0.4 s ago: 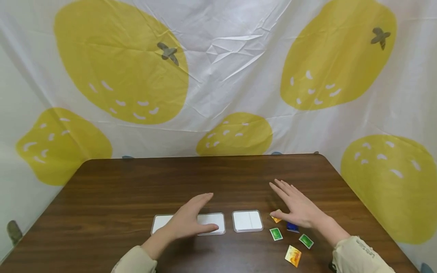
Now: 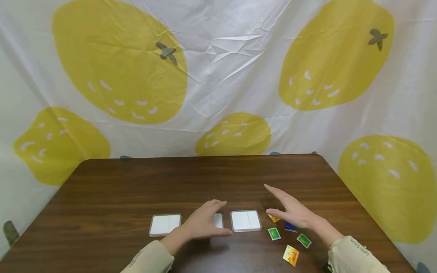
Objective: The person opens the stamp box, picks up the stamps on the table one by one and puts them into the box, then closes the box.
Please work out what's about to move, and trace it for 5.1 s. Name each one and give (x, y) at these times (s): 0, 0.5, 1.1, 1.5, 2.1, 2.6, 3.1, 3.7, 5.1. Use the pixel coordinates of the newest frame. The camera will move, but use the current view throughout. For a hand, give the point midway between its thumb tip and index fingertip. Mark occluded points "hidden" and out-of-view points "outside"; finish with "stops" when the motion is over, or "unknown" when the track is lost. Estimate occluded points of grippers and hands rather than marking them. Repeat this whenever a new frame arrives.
clear plastic box lid: (246, 221) (246, 221) (246, 220) (246, 220) (246, 220) (246, 220) (249, 215) (247, 199) (243, 195)
right hand: (266, 194) (257, 200) (254, 214) (253, 215) (254, 217) (255, 217) (257, 211) (255, 197) (250, 189)

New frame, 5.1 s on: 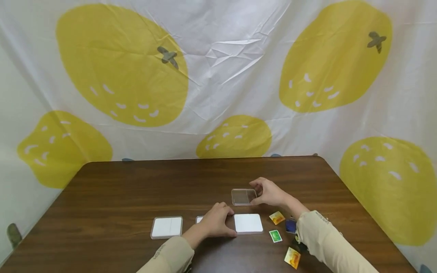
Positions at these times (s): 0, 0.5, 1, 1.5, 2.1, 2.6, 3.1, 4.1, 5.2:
clear plastic box lid: (199, 219) (199, 219) (199, 219) (208, 225) (210, 224) (211, 224) (211, 225) (211, 222) (213, 200)
left hand: (237, 219) (215, 217) (200, 224) stops
right hand: (251, 191) (240, 199) (226, 210) (221, 220) (222, 221) (222, 221) (222, 221) (222, 218) (224, 197)

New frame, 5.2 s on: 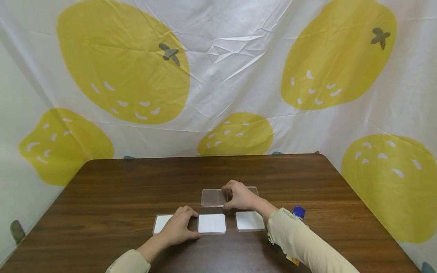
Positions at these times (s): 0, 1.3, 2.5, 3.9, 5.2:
left hand: (204, 221) (204, 221) (166, 218) (165, 221) (165, 221)
right hand: (225, 195) (222, 193) (211, 202) (185, 219) (184, 219)

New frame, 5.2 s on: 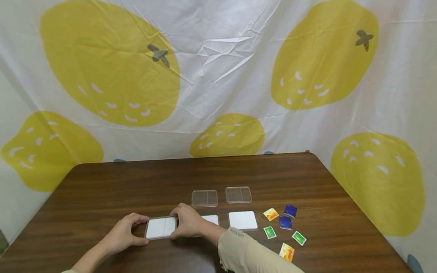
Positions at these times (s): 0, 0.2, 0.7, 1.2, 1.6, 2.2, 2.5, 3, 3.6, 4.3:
clear plastic box lid: (161, 227) (161, 227) (163, 216) (166, 204) stops
left hand: (157, 225) (157, 225) (158, 225) (158, 224) (158, 224) (158, 224) (158, 224) (158, 225) (169, 216) (217, 215)
right hand: (176, 222) (177, 221) (178, 211) (181, 202) (180, 199) (179, 198) (179, 198) (187, 197) (230, 208) (253, 214)

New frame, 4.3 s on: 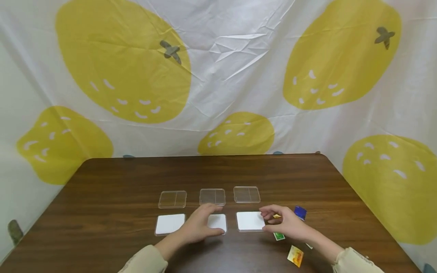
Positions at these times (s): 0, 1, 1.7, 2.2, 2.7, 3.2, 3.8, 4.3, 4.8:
green stamp: (279, 236) (279, 236) (278, 234) (278, 234) (278, 233) (277, 232) (274, 226) (260, 220) (259, 219)
left hand: (226, 214) (240, 216) stops
right hand: (261, 215) (277, 225) (277, 226) (278, 227) (280, 226) (279, 223) (278, 218) (265, 212) (262, 210)

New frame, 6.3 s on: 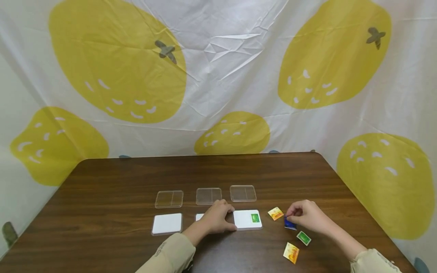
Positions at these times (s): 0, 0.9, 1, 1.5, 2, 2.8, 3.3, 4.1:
green stamp: (304, 238) (304, 239) (304, 239) (305, 238) (305, 238) (305, 239) (303, 238) (276, 223)
right hand: (285, 213) (300, 229) (300, 229) (301, 229) (300, 229) (301, 229) (303, 228) (279, 215)

